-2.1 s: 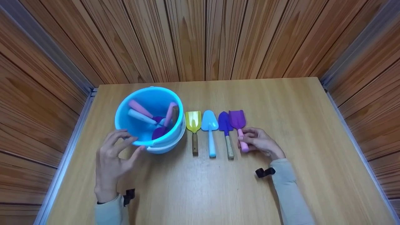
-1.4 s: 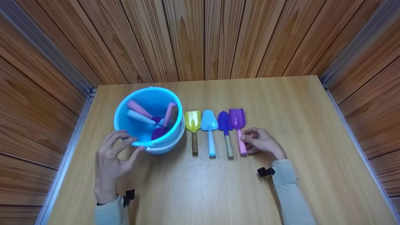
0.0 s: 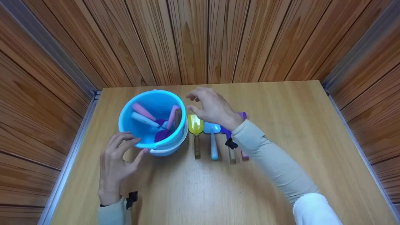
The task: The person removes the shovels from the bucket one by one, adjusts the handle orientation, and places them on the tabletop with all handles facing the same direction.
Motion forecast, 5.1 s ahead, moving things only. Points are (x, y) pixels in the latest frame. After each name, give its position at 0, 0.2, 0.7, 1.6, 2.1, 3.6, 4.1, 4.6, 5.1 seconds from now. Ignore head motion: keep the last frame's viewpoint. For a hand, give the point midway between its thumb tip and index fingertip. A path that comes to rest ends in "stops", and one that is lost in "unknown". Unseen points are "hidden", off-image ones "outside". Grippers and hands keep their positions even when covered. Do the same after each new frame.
purple pointed shovel with pink handle: (169, 127) (169, 127) (168, 127) (164, 131) (164, 124) (239, 114) (252, 123) (257, 129) (259, 131)
right hand: (189, 104) (181, 107) (169, 117) (165, 125) (169, 118) (245, 122) (255, 132) (260, 136) (263, 138)

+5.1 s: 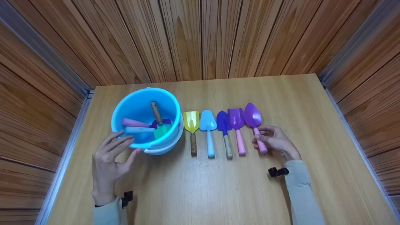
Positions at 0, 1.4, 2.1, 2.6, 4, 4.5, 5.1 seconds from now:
green shovel with wooden handle: (160, 122) (160, 122) (160, 122) (160, 122) (161, 131) (161, 131) (159, 113)
right hand: (259, 133) (259, 137) (251, 116) (188, 100) (165, 125) (165, 118) (170, 102)

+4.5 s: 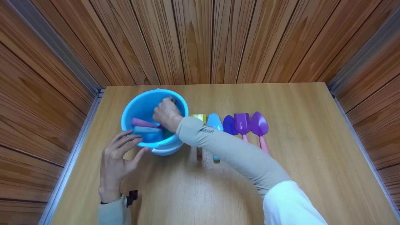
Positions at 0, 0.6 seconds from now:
green shovel with wooden handle: (169, 132) (168, 114)
right hand: (173, 119) (179, 104)

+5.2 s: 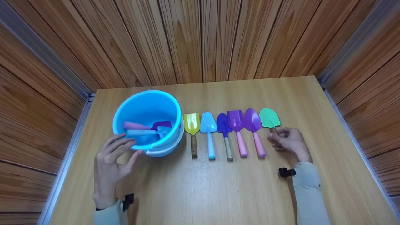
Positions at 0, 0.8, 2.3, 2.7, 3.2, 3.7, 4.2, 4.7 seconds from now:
purple square shovel with pink handle: (148, 128) (148, 128) (148, 128) (137, 127) (132, 126) (142, 121) (154, 108) (166, 96)
right hand: (274, 135) (275, 137) (154, 118) (138, 128) (136, 133) (145, 129) (156, 122) (164, 114)

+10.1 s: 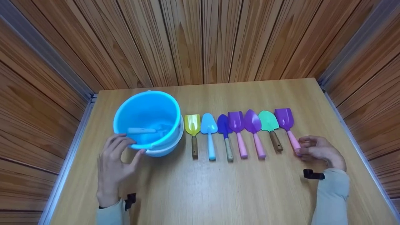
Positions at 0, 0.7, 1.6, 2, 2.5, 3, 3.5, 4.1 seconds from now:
light blue plastic shovel: (150, 131) (150, 131) (150, 131) (150, 131) (135, 135) hidden hidden (162, 117)
right hand: (300, 146) (273, 125) (163, 114) (145, 127) (141, 138) (147, 129) (165, 121) (166, 116)

